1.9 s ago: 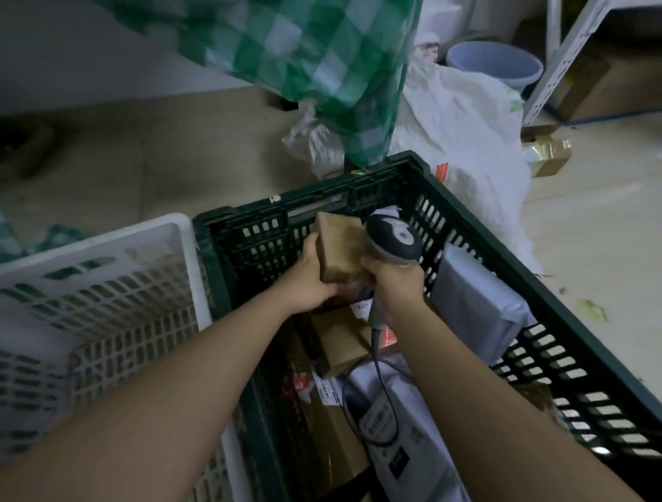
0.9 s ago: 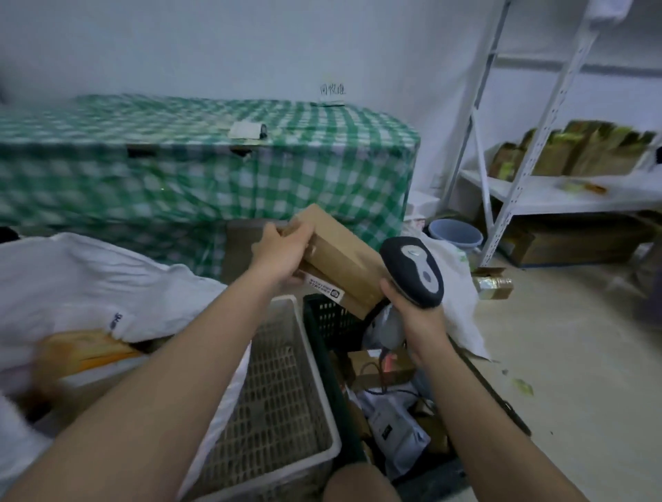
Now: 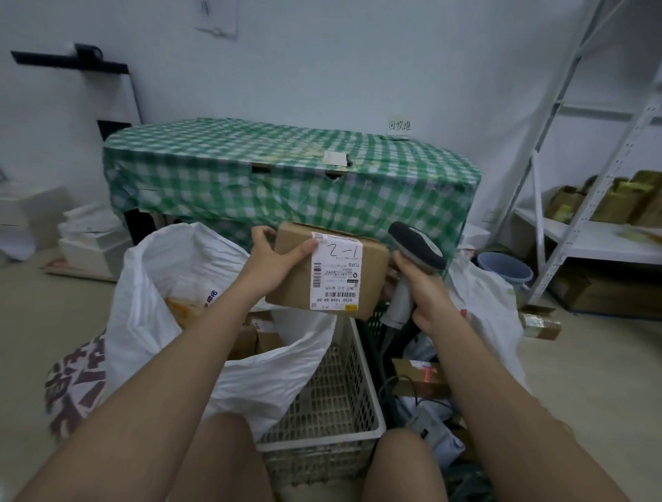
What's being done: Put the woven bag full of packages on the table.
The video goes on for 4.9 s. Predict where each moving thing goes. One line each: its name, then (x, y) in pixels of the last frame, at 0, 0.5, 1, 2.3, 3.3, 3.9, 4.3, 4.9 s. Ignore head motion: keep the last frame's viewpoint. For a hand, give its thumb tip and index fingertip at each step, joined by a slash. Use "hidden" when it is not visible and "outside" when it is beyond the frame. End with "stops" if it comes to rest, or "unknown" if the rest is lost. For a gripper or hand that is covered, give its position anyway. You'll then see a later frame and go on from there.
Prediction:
handheld barcode scanner: (413, 259) (408, 253) (374, 285) (369, 264) (341, 290) (442, 333) (441, 347) (440, 363)
wide cardboard box with white label: (329, 270) (332, 260) (318, 264) (315, 254) (191, 317) (238, 322) stops
left hand: (314, 240)/(277, 232) (307, 256)/(276, 234) (305, 250)/(280, 226) (303, 238)/(279, 209) (245, 319)/(243, 301) (405, 326)/(408, 317) (413, 370)/(408, 360) (413, 382)/(405, 353)
right hand: (389, 254)/(387, 253) (383, 256)/(391, 250) (382, 302)/(380, 296) (373, 274)/(382, 269) (341, 308)/(348, 310) (433, 347)/(437, 346) unknown

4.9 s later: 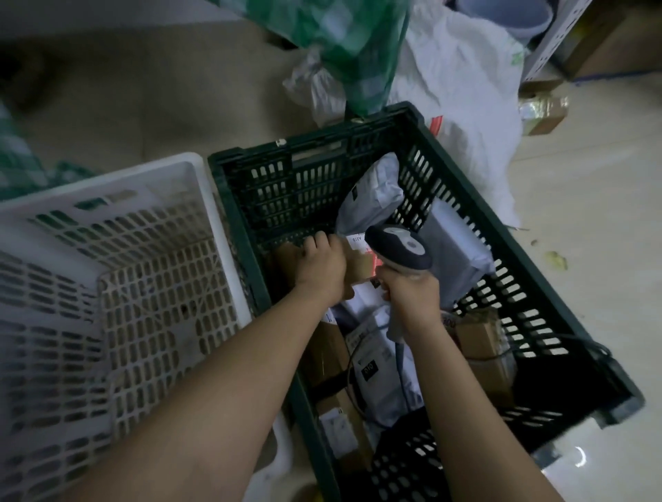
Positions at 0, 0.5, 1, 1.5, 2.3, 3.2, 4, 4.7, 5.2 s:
handheld barcode scanner: (398, 256) (489, 236) (391, 359) (375, 360) (252, 485) (298, 498) hidden hidden hidden
narrow cardboard box with red tape: (354, 260) (315, 249) (241, 482) (250, 428) (251, 431) (258, 420) hidden hidden hidden
left hand: (350, 289)/(332, 238) (258, 360)/(200, 191) outside/(139, 441) (200, 479)/(153, 390) (194, 489)/(164, 362) (191, 475)/(176, 353) unknown
right hand: (381, 272)/(385, 273) (417, 254)/(437, 240) (335, 417)/(375, 361) (336, 409)/(371, 355) (295, 501)/outside outside unknown

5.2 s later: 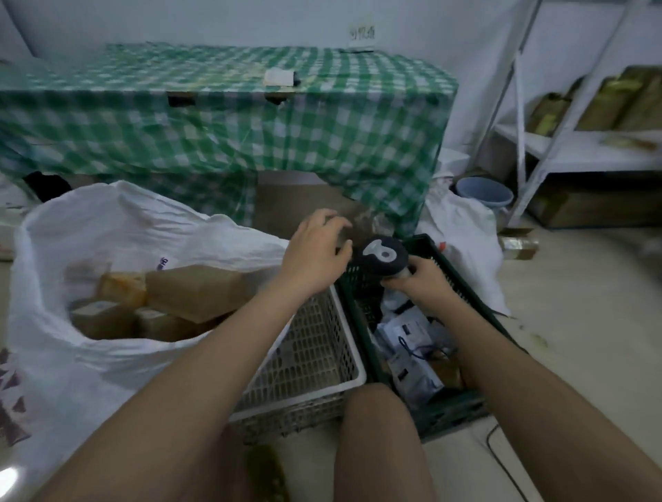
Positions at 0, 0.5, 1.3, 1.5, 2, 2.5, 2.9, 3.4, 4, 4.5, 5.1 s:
handheld barcode scanner: (384, 259) (429, 313) (437, 320) (437, 320) (453, 313) (424, 284) (381, 282) (425, 280) (412, 295) (376, 330) (380, 341)
white plastic mailer with 010 label: (415, 378) (415, 378) (416, 388) (417, 391) (401, 322) (381, 309) (357, 319) (373, 292) (359, 322) (347, 329) (347, 329)
left hand: (350, 238)/(348, 223) (396, 307)/(398, 309) (414, 351)/(407, 349) (418, 353)/(410, 360) (407, 297)/(394, 303) (379, 269)/(366, 279) (344, 266)/(333, 281) (365, 298)/(324, 272) (357, 317)/(345, 308) (350, 325)/(341, 319) (348, 326)/(338, 319)
right hand: (380, 282)/(389, 264) (432, 317)/(436, 320) (437, 326)/(439, 333) (437, 326)/(438, 332) (451, 320)/(452, 322) (411, 296)/(419, 293) (370, 302)/(381, 292) (399, 295)/(414, 286) (402, 302)/(404, 302) (363, 347)/(365, 340) (366, 359)/(371, 348)

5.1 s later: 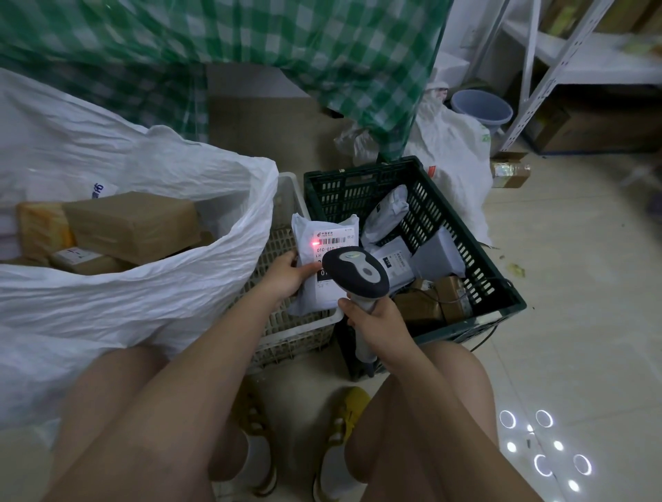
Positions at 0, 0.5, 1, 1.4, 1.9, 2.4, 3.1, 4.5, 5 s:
handheld barcode scanner: (357, 277) (363, 283) (400, 245) (359, 159) (312, 159) (438, 201) (428, 237) (411, 248) (421, 246)
white plastic mailer with 010 label: (324, 262) (325, 262) (339, 237) (253, 106) (54, 207) stops
left hand: (321, 261)/(311, 253) (322, 262)/(311, 252) (333, 238)/(320, 228) (211, 86)/(186, 80) (87, 171)/(61, 144) (347, 204)/(343, 192) (354, 257)/(353, 255) (374, 326)/(375, 317) (391, 321)/(374, 303)
right hand: (341, 298)/(347, 286) (347, 304)/(351, 299) (377, 260)/(383, 252) (334, 174)/(354, 166) (290, 178)/(303, 174) (417, 219)/(433, 206) (408, 251)/(418, 237) (414, 266)/(410, 268) (420, 262)/(418, 262)

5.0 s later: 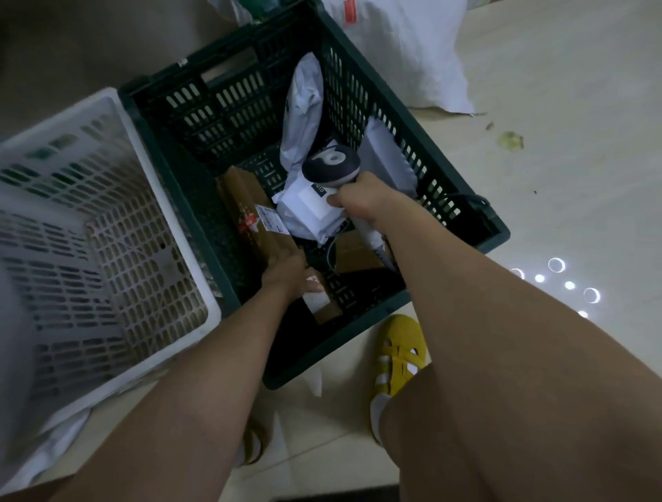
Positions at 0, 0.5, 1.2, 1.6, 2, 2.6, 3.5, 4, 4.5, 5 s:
handheld barcode scanner: (332, 169) (330, 168) (172, 168) (155, 148) (179, 105) (202, 133) (187, 259) (190, 270) (187, 272) (203, 260)
small flat box with blue-striped label: (318, 296) (324, 298) (111, 251) (101, 233) (113, 234) (140, 239) (140, 238) (150, 236) stops
left hand: (323, 284)/(301, 260) (333, 279)/(321, 265) (66, 225)/(67, 215) (67, 217)/(76, 194) (60, 211)/(51, 173) (51, 190)/(56, 167) (108, 243)/(89, 201) (119, 239)/(97, 199) stops
right hand: (333, 200)/(336, 195) (330, 197)/(340, 195) (135, 240)/(174, 189) (124, 211)/(156, 176) (126, 147)/(178, 124) (166, 193)/(196, 159) (192, 297)/(193, 260) (206, 307)/(196, 284) (206, 307)/(196, 293) (221, 300)/(221, 286)

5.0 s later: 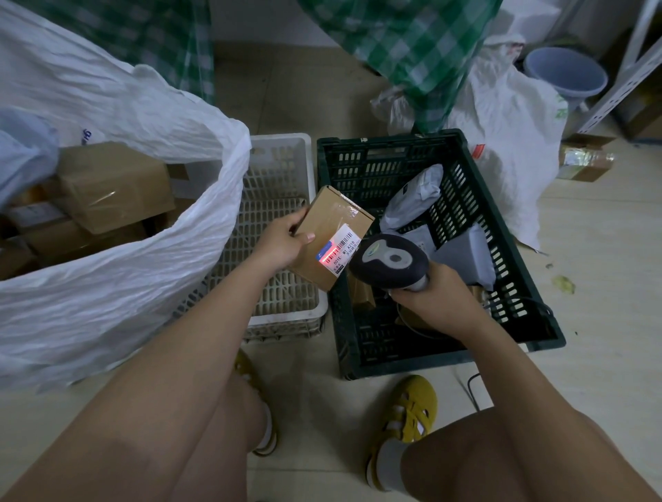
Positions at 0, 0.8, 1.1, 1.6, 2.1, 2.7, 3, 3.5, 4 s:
handheld barcode scanner: (390, 263) (416, 181) (352, 178) (446, 197) (462, 211) (441, 226) (444, 225) (442, 219) (429, 195)
small flat box with blue-striped label: (330, 238) (261, 105) (65, 172) hidden hidden hidden hidden hidden hidden
long cardboard box with red sticker: (357, 268) (357, 268) (357, 268) (357, 268) (357, 268) (354, 252) (355, 251) (365, 247) (377, 179)
left hand: (313, 232)/(308, 202) (221, 112)/(181, 41) (10, 146)/(9, 105) (310, 157)/(323, 139) (397, 267)/(392, 261) (382, 285)/(356, 270) (378, 284)/(349, 270) (391, 281)/(359, 260) (375, 231)/(354, 192)
right hand: (388, 290)/(393, 282) (392, 202)/(408, 178) (332, 197)/(348, 177) (426, 217)/(431, 216) (451, 231)/(457, 225) (430, 240)/(436, 236) (434, 241)/(440, 239) (431, 232)/(438, 228) (413, 211)/(424, 199)

